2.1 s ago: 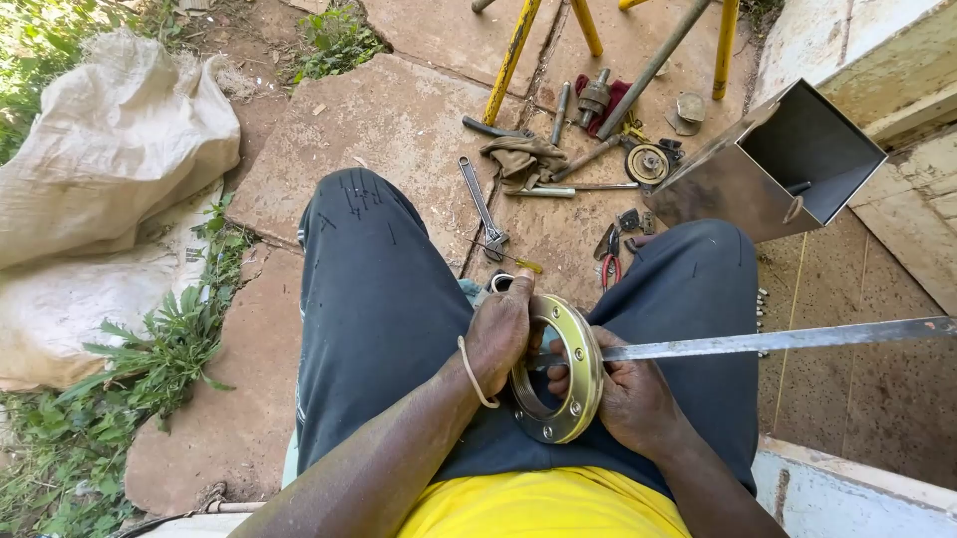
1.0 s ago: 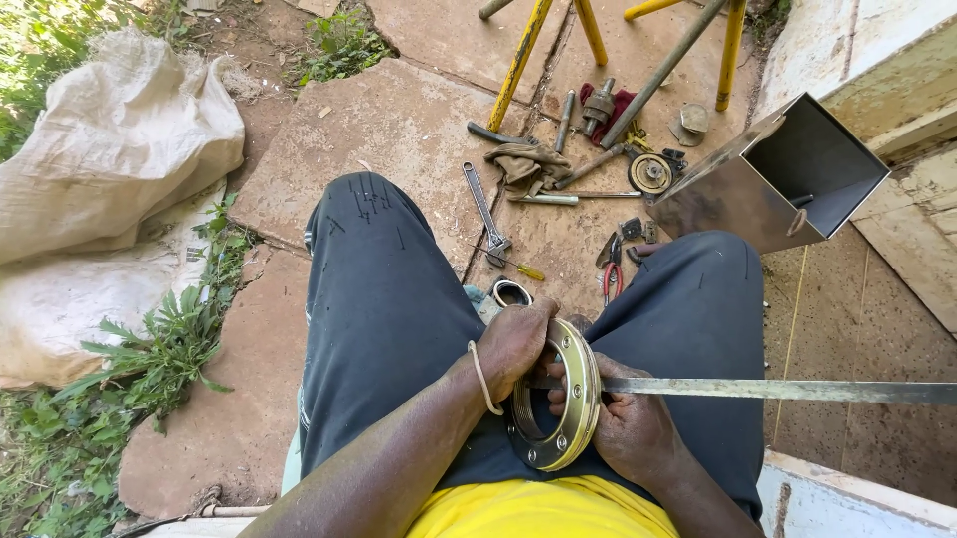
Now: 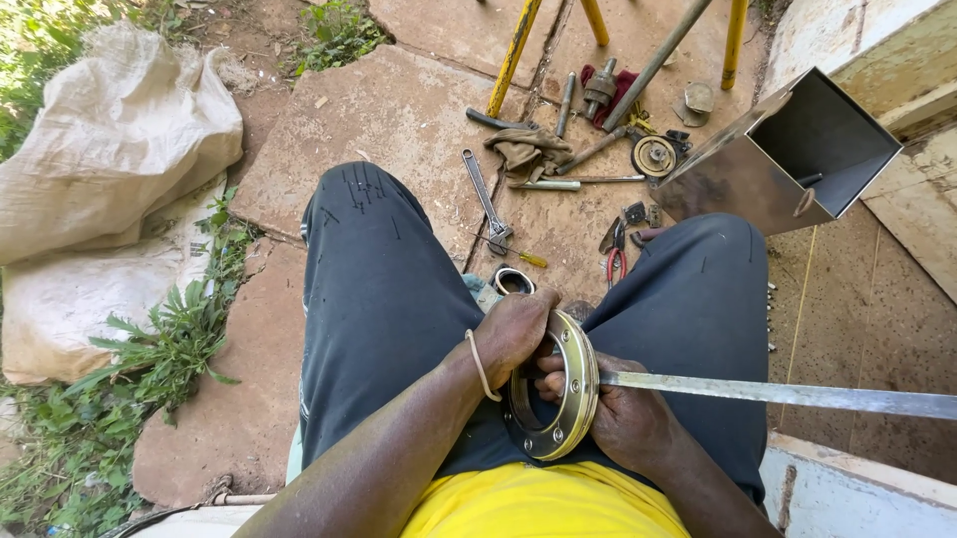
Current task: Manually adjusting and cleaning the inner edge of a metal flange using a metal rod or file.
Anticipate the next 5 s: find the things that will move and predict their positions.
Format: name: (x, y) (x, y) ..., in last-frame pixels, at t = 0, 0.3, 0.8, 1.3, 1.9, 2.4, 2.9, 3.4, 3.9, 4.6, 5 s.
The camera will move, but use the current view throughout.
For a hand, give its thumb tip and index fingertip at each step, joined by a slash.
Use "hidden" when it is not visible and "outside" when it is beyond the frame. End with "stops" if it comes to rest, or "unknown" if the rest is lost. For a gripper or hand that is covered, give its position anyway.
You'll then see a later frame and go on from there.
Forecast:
brass-coloured metal flange ring: (552, 384) (552, 383) (550, 384) (551, 384) (548, 385) (549, 401) (550, 400) (548, 398) (549, 398) (549, 408) (549, 409)
long thin metal blade: (763, 392) (760, 395) (768, 373) (743, 341) (764, 382) (753, 346) (722, 314) (733, 328) (723, 320) (695, 300) (698, 292)
left hand: (555, 296)/(551, 324) (556, 293)/(548, 321) (556, 293)/(545, 324) (556, 297)/(543, 323) (559, 292)/(545, 324) (582, 315)/(552, 333) (589, 313)/(553, 336) (582, 310)/(553, 337) (586, 314)/(552, 334) (587, 326)/(578, 344) (589, 328)/(584, 345)
right hand: (553, 382)/(539, 365) (553, 381)/(539, 358) (551, 382)/(537, 365) (552, 378)/(532, 366) (556, 372)/(538, 352) (543, 387)/(533, 384) (547, 384)/(529, 386) (546, 383)/(526, 379) (543, 385)/(526, 394) (549, 389)/(529, 401) (551, 388)/(535, 402)

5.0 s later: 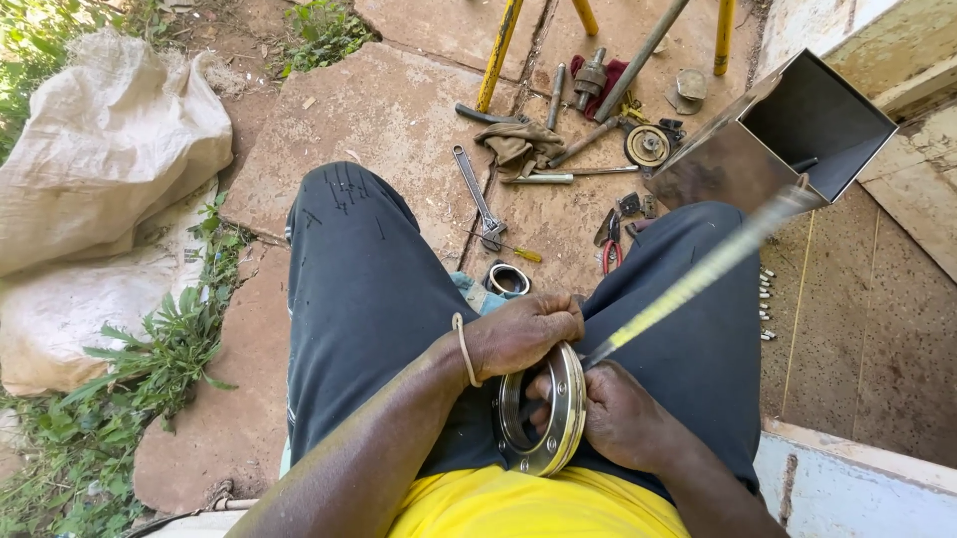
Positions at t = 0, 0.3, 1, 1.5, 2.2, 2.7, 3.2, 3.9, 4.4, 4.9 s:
long thin metal blade: (688, 284) (728, 309) (749, 347) (761, 392) (758, 406) (752, 403) (754, 425) (754, 441) (736, 430) (744, 403)
left hand: (579, 323)/(574, 341) (578, 319)/(576, 338) (575, 319)/(569, 332) (557, 309)/(564, 324) (555, 308)/(565, 327) (554, 313)/(563, 329) (558, 303)/(566, 323) stops
right hand: (541, 385)/(526, 400) (544, 384)/(526, 385) (547, 377)/(529, 361) (546, 375)/(532, 357) (548, 370)/(530, 355) (540, 372)/(526, 361) (529, 380)/(525, 350) (532, 383)/(526, 347) (529, 381)/(526, 345) (522, 376)/(516, 361)

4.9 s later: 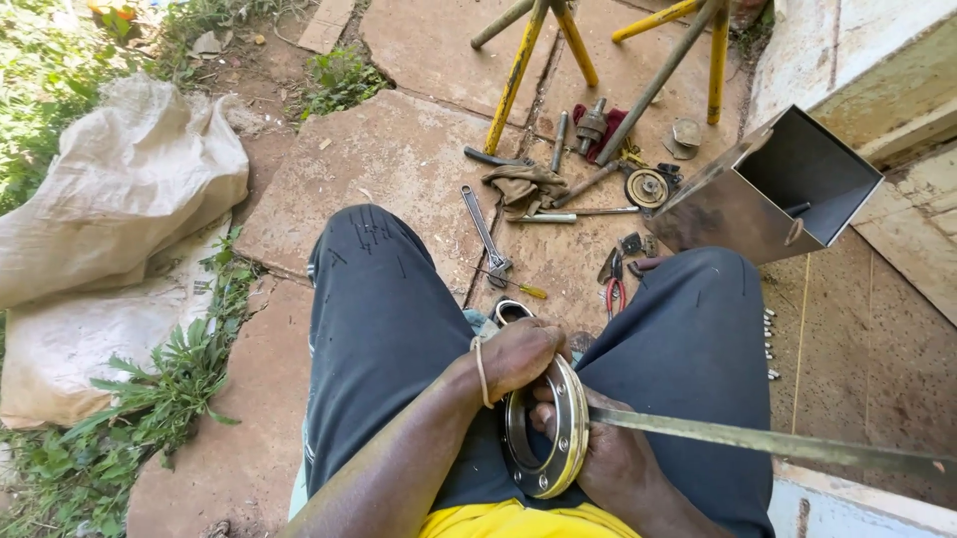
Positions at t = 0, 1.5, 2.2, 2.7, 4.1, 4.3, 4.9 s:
brass-coloured metal flange ring: (546, 426) (545, 426) (547, 431) (554, 434) (569, 400) (577, 429) (598, 456)
long thin metal blade: (755, 439) (717, 347) (706, 328) (741, 395) (837, 424) (822, 445) (800, 369)
left hand: (561, 340)/(573, 355) (559, 343)/(569, 365) (563, 349)/(570, 372) (590, 325)/(563, 380) (526, 316)/(546, 365) (575, 341)/(537, 379) (624, 370)/(575, 398)
right hand: (536, 412)/(529, 397) (540, 413)/(527, 423) (540, 422)/(525, 430) (542, 412)/(525, 405) (773, 390)/(740, 357) (710, 425)/(697, 407) (724, 428)/(700, 417)

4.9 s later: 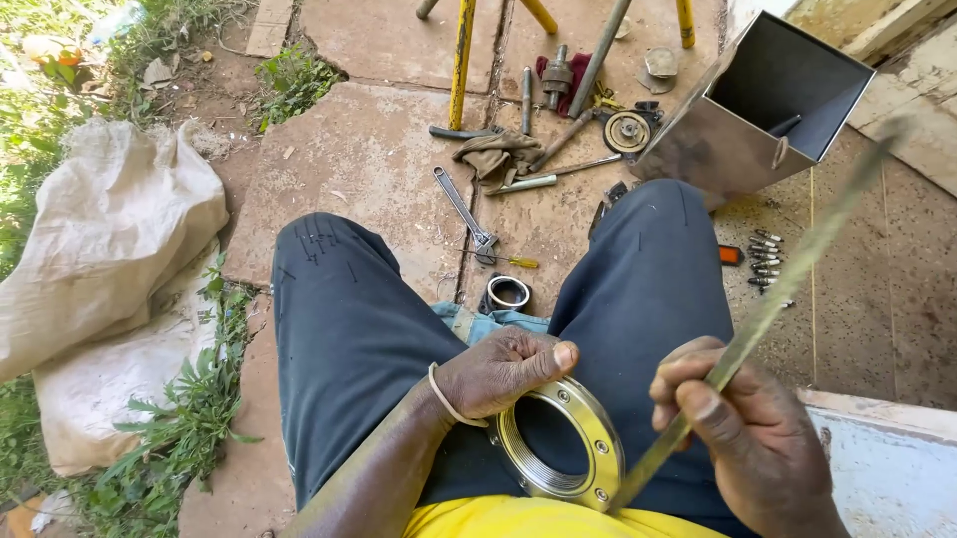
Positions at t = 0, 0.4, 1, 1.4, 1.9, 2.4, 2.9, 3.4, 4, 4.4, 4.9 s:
brass-coloured metal flange ring: (558, 442) (558, 439) (548, 466) (540, 435) (560, 437) (554, 435) (549, 433) (545, 432) (534, 438) (572, 409) (646, 423)
long thin metal blade: (760, 318) (758, 438) (796, 382) (773, 425) (768, 389) (770, 401) (760, 354) (751, 346) (800, 347) (910, 352) outside
left hand: (574, 350)/(532, 385) (574, 340)/(541, 385) (594, 383)/(557, 409) (548, 362)/(572, 371) (571, 375)/(590, 376) (595, 379)/(605, 373) (588, 374)/(596, 368) (567, 356)/(613, 362) (563, 352)/(511, 381) (588, 386)/(563, 397) (686, 375)/(620, 413)
right hand: (687, 393)/(663, 384) (736, 428)/(662, 409) (767, 380)/(739, 363) (671, 435)/(640, 406) (686, 410)/(661, 414) (643, 420)/(622, 423) (635, 392)/(612, 407) (657, 376)/(630, 394) (765, 348)/(712, 362) (899, 362)/(832, 311) outside/(939, 325)

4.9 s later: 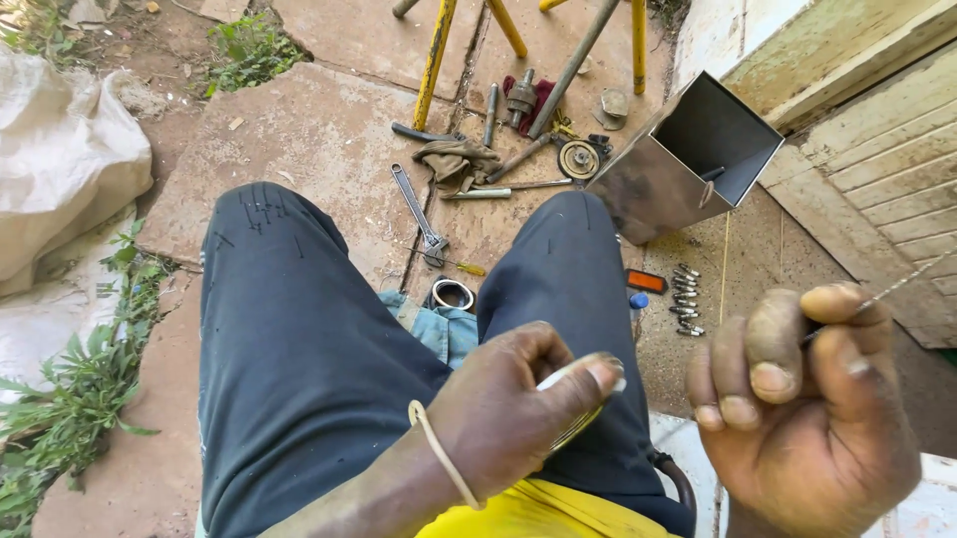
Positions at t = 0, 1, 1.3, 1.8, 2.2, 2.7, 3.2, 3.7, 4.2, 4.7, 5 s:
long thin metal blade: (867, 303) (787, 379) (781, 361) (751, 326) (764, 312) (783, 300) (787, 315) (773, 311) (776, 318) (793, 330) (786, 340)
left hand: (615, 363)/(553, 396) (590, 348)/(559, 395) (591, 348)/(545, 390) (573, 338)/(531, 377) (564, 338)/(535, 383) (578, 347)/(544, 389) (581, 353)/(537, 389) (581, 356)/(544, 395) (568, 353)/(537, 395) (569, 366)/(534, 405) (565, 363)/(535, 405)
right hand: (838, 348)/(819, 307) (780, 400)/(691, 431) (789, 378)/(699, 409) (734, 349)/(662, 366) (784, 312)/(728, 295) (806, 301)/(756, 342) (819, 310)/(761, 357) (792, 313)/(737, 369) (805, 314)/(748, 356) (795, 339)/(733, 386) (833, 334)/(767, 379)

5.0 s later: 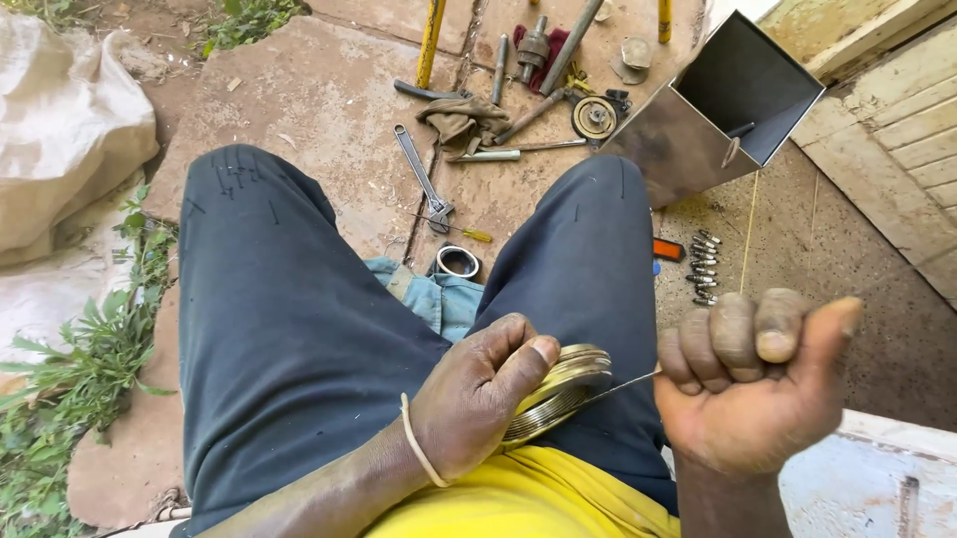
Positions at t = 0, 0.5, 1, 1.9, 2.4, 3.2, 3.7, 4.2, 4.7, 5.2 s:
long thin metal blade: (792, 317) (807, 312) (812, 294) (802, 298) (824, 323) (808, 318) (792, 302) (807, 316) (795, 295) (807, 290)
left hand: (549, 336)/(517, 380) (557, 339)/(518, 381) (561, 339)/(521, 378) (554, 345)/(522, 384) (532, 346)/(531, 385) (522, 346)/(520, 384) (530, 351)/(524, 389) (543, 352)/(533, 390) stops
right hand: (849, 311)/(768, 360) (849, 308)/(766, 359) (836, 302)/(746, 357) (802, 312)/(724, 365) (848, 327)/(757, 370) (826, 324)/(739, 364) (793, 312)/(710, 364) (833, 315)/(745, 368) (812, 297)/(731, 353) (833, 293)/(752, 347)

